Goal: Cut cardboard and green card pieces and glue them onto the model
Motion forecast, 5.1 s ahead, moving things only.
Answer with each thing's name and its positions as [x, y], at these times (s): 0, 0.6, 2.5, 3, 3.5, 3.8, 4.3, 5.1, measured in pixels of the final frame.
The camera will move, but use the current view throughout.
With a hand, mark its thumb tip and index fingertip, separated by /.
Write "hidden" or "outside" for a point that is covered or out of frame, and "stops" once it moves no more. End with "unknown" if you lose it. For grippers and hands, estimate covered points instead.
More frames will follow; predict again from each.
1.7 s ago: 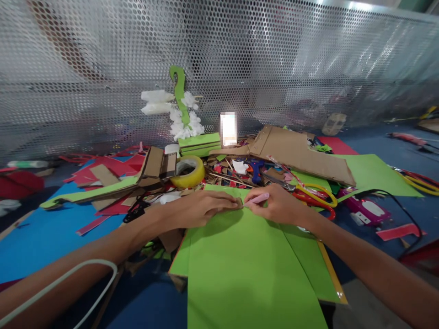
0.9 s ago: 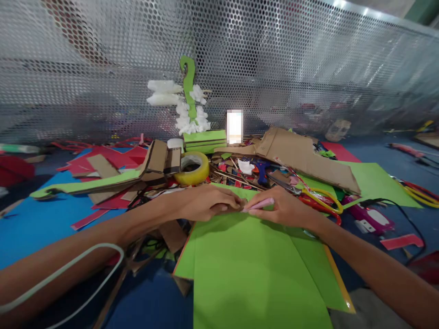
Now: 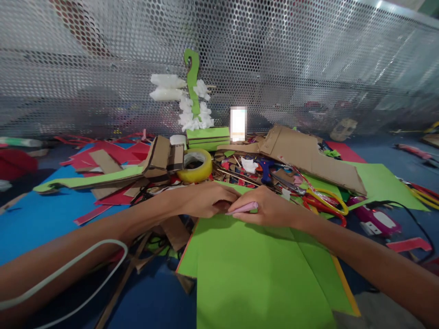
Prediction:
pink pen: [245, 208] [232, 212] [247, 214] [256, 212] [265, 210] [270, 209] [266, 212] [270, 202]
brown cardboard strip: hidden hidden [219, 210] [225, 208] [232, 207] [235, 206] [233, 206] [245, 204]
left hand: [226, 208]/[242, 216] [215, 207]/[227, 219] [213, 207]/[240, 217] [215, 207]/[233, 217] [213, 207]/[237, 218] [218, 205]/[249, 213] [220, 203]/[249, 211] [237, 208]/[255, 210]
right hand: [237, 217]/[227, 218] [222, 221]/[218, 226] [237, 219]/[229, 219] unknown

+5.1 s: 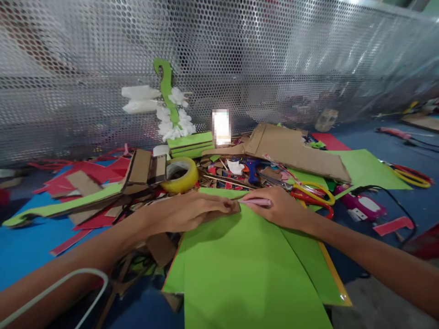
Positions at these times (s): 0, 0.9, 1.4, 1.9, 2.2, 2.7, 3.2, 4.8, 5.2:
pink pen: [257, 202] [250, 189] [244, 180] hidden hidden hidden hidden hidden hidden
brown cardboard strip: [228, 209] [220, 212] [209, 221] hidden hidden hidden [172, 218] stops
green card sheet: [247, 270] [247, 270] [247, 270] [247, 270] [256, 280] [225, 301] [182, 127] [214, 130] [196, 147]
left hand: [222, 213]/[241, 213] [209, 214]/[223, 209] [202, 226]/[204, 217] unknown
right hand: [249, 206]/[240, 203] [244, 196]/[238, 193] [243, 183]/[237, 182] [240, 182]/[228, 180] [227, 189]/[226, 188] [233, 164]/[229, 169] [256, 138]/[241, 149] [245, 150]/[244, 155] [281, 178]/[274, 175]

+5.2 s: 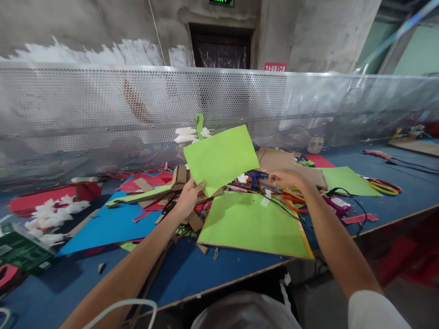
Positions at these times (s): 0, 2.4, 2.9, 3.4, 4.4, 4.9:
green card sheet: [221, 159] [196, 145] [206, 149] [177, 132] [180, 137] [189, 134]
red and yellow scissors: [291, 196] hidden hidden [258, 177] [246, 183] [244, 191]
left hand: [207, 184]/[206, 175] [196, 173]/[193, 172] [203, 177]/[203, 175] [191, 169]/[185, 174] [199, 174]/[198, 178] [204, 175]/[203, 179]

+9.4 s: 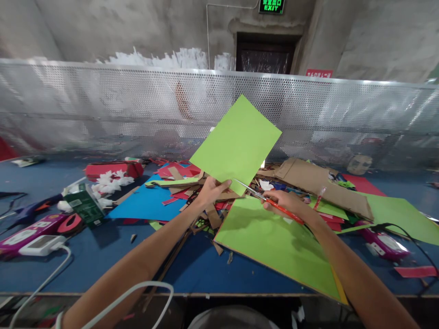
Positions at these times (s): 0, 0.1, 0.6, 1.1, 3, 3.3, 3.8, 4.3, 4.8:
green card sheet: [237, 144] [237, 145] [237, 148] hidden [233, 176] [233, 176] [234, 177] [236, 179] [238, 180]

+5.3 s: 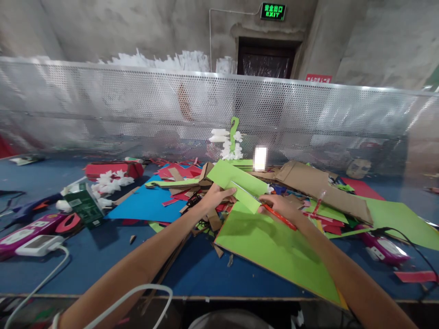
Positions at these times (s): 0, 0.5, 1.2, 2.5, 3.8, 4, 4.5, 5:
green card sheet: [239, 182] [236, 178] [237, 174] [249, 185] [236, 168] [235, 168] [238, 170] [239, 171]
red and yellow scissors: [266, 207] [275, 201] [276, 189] [286, 184] [274, 198] [273, 201] [268, 200] [269, 200]
left hand: [239, 190]/[234, 191] [228, 177]/[227, 182] [230, 176]/[235, 184] [243, 194]/[242, 186] [231, 176]/[229, 175] [232, 177]/[230, 175] [236, 179]/[234, 176] [236, 179]/[234, 177]
right hand: [254, 211]/[259, 209] [270, 204]/[267, 207] [265, 194]/[269, 181] [274, 185]/[276, 178] unknown

